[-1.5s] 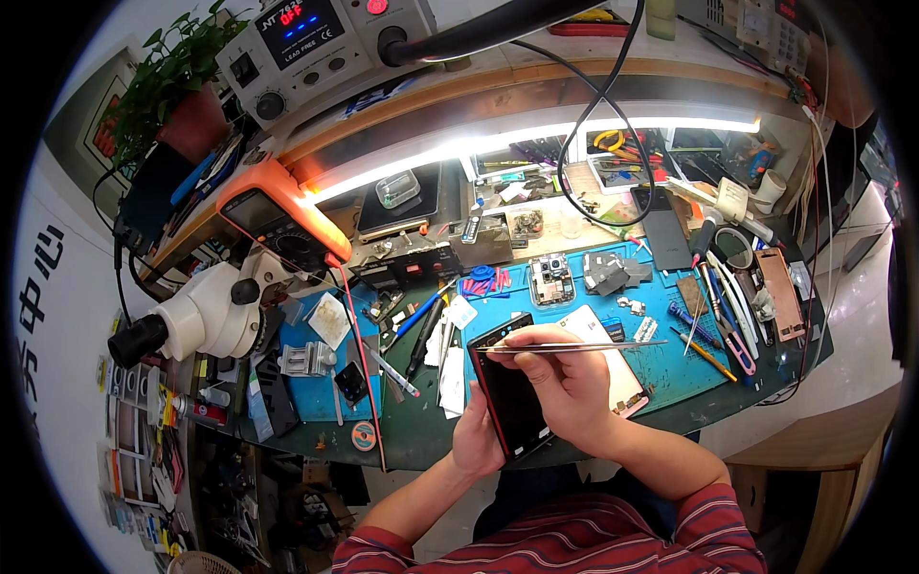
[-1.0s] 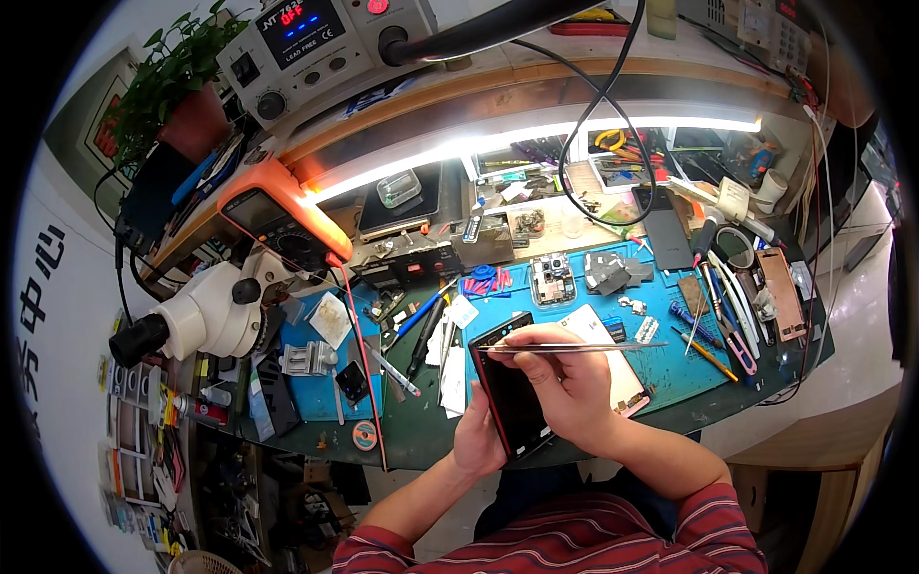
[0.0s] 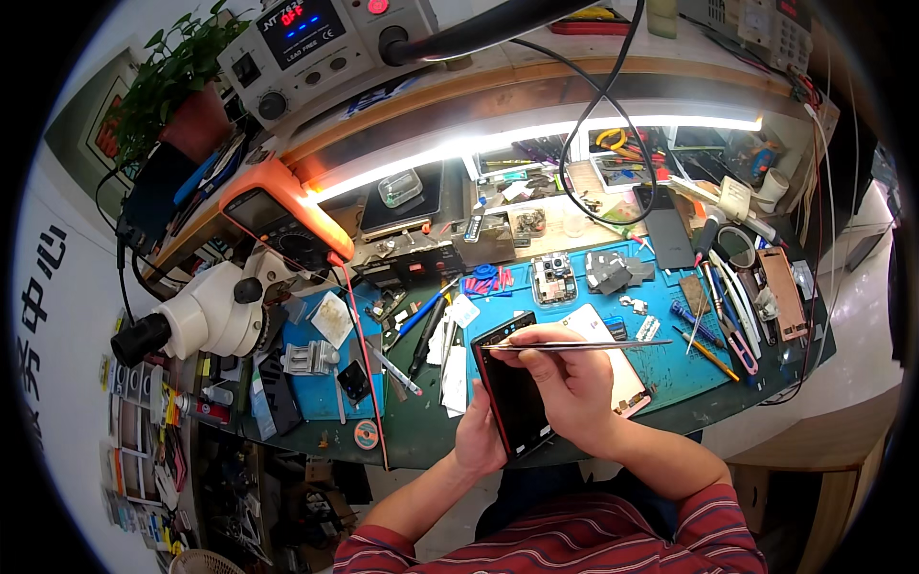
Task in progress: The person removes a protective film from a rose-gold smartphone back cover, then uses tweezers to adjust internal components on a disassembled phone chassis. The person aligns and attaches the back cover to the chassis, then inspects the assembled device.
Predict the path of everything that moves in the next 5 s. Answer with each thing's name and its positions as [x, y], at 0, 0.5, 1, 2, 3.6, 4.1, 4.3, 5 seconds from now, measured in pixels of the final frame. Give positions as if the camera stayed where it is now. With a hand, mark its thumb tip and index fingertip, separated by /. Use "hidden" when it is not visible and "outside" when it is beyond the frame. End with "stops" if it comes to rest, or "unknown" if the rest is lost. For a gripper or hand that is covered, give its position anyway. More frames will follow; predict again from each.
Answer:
black phone chassis: [515, 387] [515, 387] [514, 387] [513, 387] [515, 386] [494, 374] [479, 366] [495, 359]
metal tweezers: [576, 346] [576, 345] [576, 346] [576, 347] [577, 335] [595, 387] [625, 456] [787, 472]
thin red adhesive backing strip: [492, 399] [492, 399] [491, 399] [490, 399] [494, 401] [485, 408] [506, 457] hidden
right hand: [521, 352]/[515, 339] [520, 354]/[516, 340] [517, 355]/[514, 340] [522, 355]/[515, 340] [521, 348]/[514, 338] [537, 415]/[529, 409] [573, 481]/[567, 478] [767, 465]/[768, 455]

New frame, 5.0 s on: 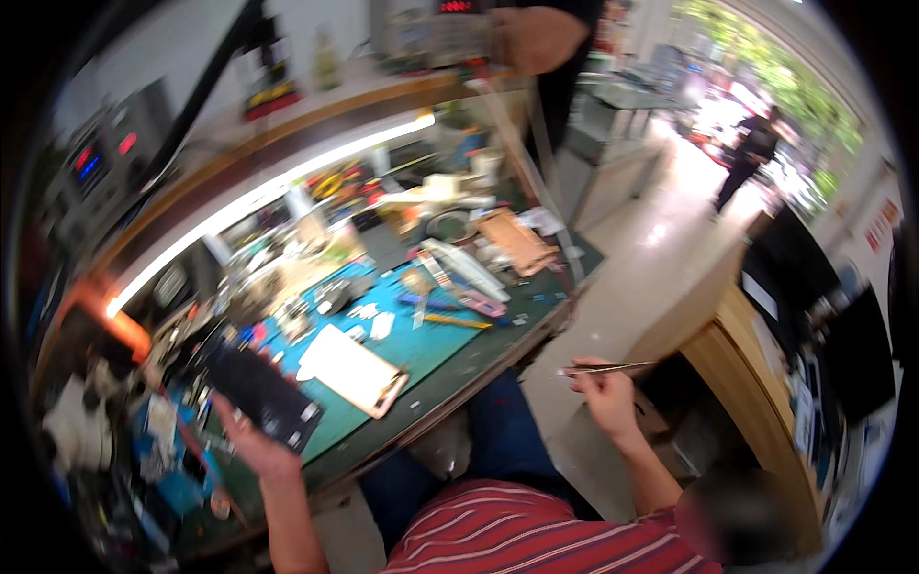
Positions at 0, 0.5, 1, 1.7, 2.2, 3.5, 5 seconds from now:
black phone chassis: [263, 395] [254, 384] [241, 433] [269, 425] [266, 418] [285, 427] [335, 374]
metal tweezers: [609, 369] [529, 321] hidden hidden hidden hidden hidden
rose-gold phone panel with black front: [353, 370] [353, 370] [353, 370] [353, 370] [347, 368] [458, 354] [487, 274]
left hand: [215, 396]/[244, 351] [220, 382]/[241, 345] [204, 429]/[220, 394] [229, 419]/[255, 383] [225, 421]/[249, 388] [225, 417]/[283, 398] [377, 419]/[385, 390]
right hand: [581, 375]/[577, 368] [529, 299]/[517, 279] [474, 250]/[458, 235] [355, 390]/[361, 333] [352, 380]/[353, 364] [514, 327]/[435, 361] [483, 323]/[476, 250]

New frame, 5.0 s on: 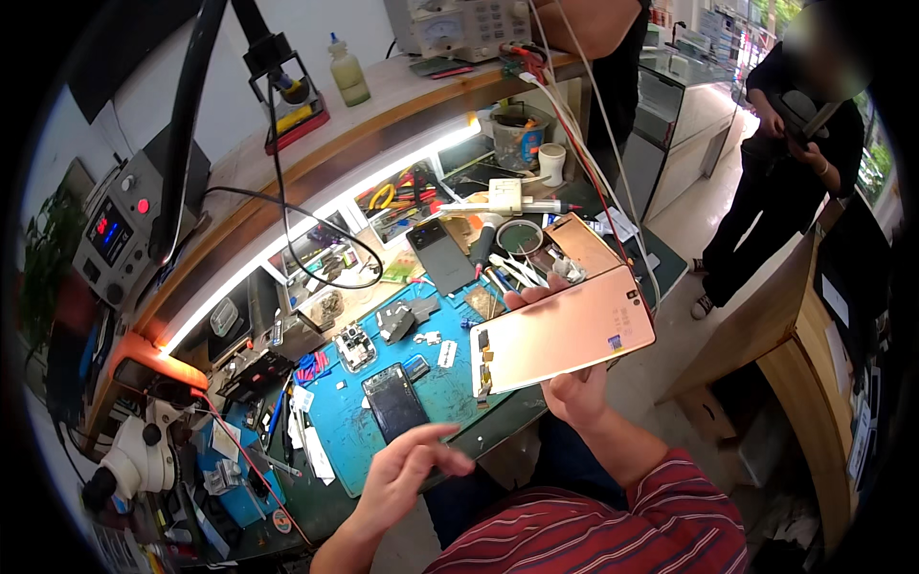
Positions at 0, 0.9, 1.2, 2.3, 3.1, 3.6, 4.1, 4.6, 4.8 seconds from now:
rose-gold phone panel with black front: [563, 333] [534, 365] [532, 374] [512, 379] [511, 384] [539, 390] [617, 391] [651, 411] [649, 409]
left hand: [441, 460]/[451, 428] [438, 423]/[441, 424] [437, 422]/[441, 416] [456, 428]/[471, 420] [468, 433]/[479, 423] [463, 483]/[477, 457] [374, 428]/[364, 439] [408, 407]/[387, 431] [407, 421]/[372, 429]
right hand: [556, 378]/[551, 281] [498, 427]/[492, 318] [502, 437]/[486, 329] [504, 448]/[483, 349] [517, 454]/[496, 338] [576, 432]/[551, 328] [593, 451]/[566, 369] [652, 438]/[619, 364] [660, 426]/[620, 355]

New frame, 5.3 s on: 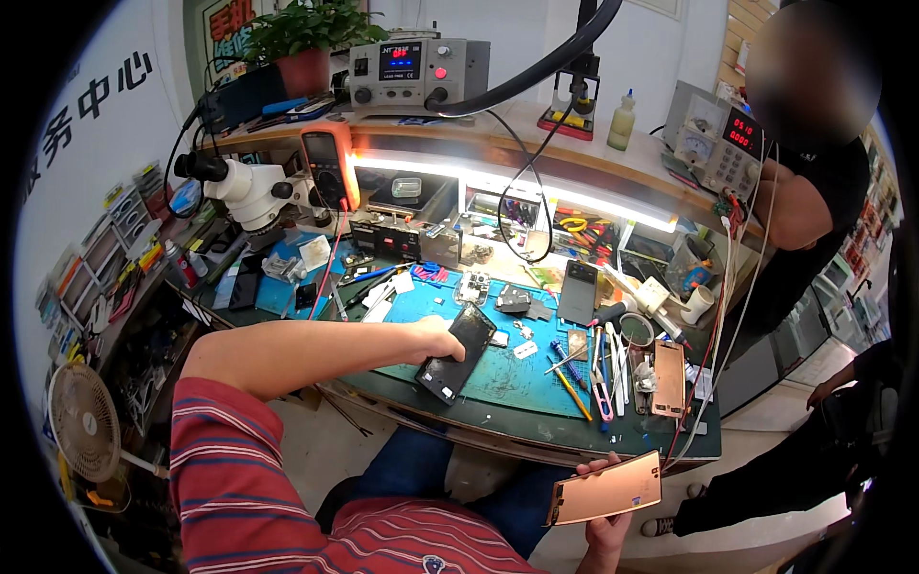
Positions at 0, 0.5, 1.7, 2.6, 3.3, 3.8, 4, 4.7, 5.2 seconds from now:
black phone chassis: [457, 353] [434, 335] [409, 251] [416, 271] [409, 280] [408, 273] [429, 264] [417, 263] [431, 265]
rose-gold phone panel with black front: [606, 489] [599, 471] [476, 273] [481, 290] [455, 274] [464, 254] [477, 249] [479, 253] [471, 259]
left hand: [461, 360]/[447, 350] [428, 318]/[447, 327] [380, 241]/[436, 250] [377, 249]/[441, 272] [377, 252]/[423, 265] [376, 249]/[416, 252] [398, 243]/[437, 251] [382, 245]/[423, 246] [411, 265]/[443, 266]
right hand: [595, 521]/[614, 454] [592, 497]/[604, 438] [464, 279]/[491, 258] [485, 284]/[475, 284] [448, 295]/[447, 280] [452, 283]/[466, 258] [465, 280]/[482, 255] [460, 288]/[496, 247] [453, 292]/[487, 256]

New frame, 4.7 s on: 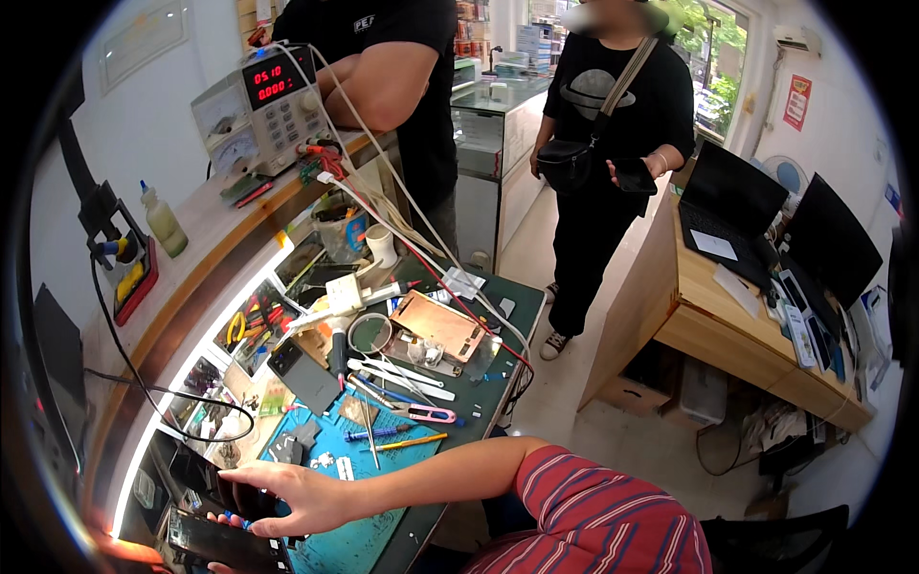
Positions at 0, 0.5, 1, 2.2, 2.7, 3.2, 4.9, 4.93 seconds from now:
black phone chassis: [227, 542] [242, 542] [234, 540] [241, 537] stops
rose-gold phone panel with black front: [227, 491] [232, 500] [237, 511] [238, 503] [238, 504] [239, 503] [241, 527] [239, 526]
left hand: [203, 562]/[208, 516] [230, 560]/[233, 515] [227, 553]/[238, 515] [236, 549]/[238, 519] [235, 547]/[238, 520] [236, 546]/[239, 520] [243, 548]/[248, 514] [243, 549]/[248, 513]
right hand: [263, 531]/[225, 465] [266, 537]/[232, 480] [276, 547]/[236, 491] [278, 542]/[241, 488] [277, 539]/[239, 486] [278, 540]/[241, 486] [290, 559]/[245, 509] [290, 559]/[244, 509]

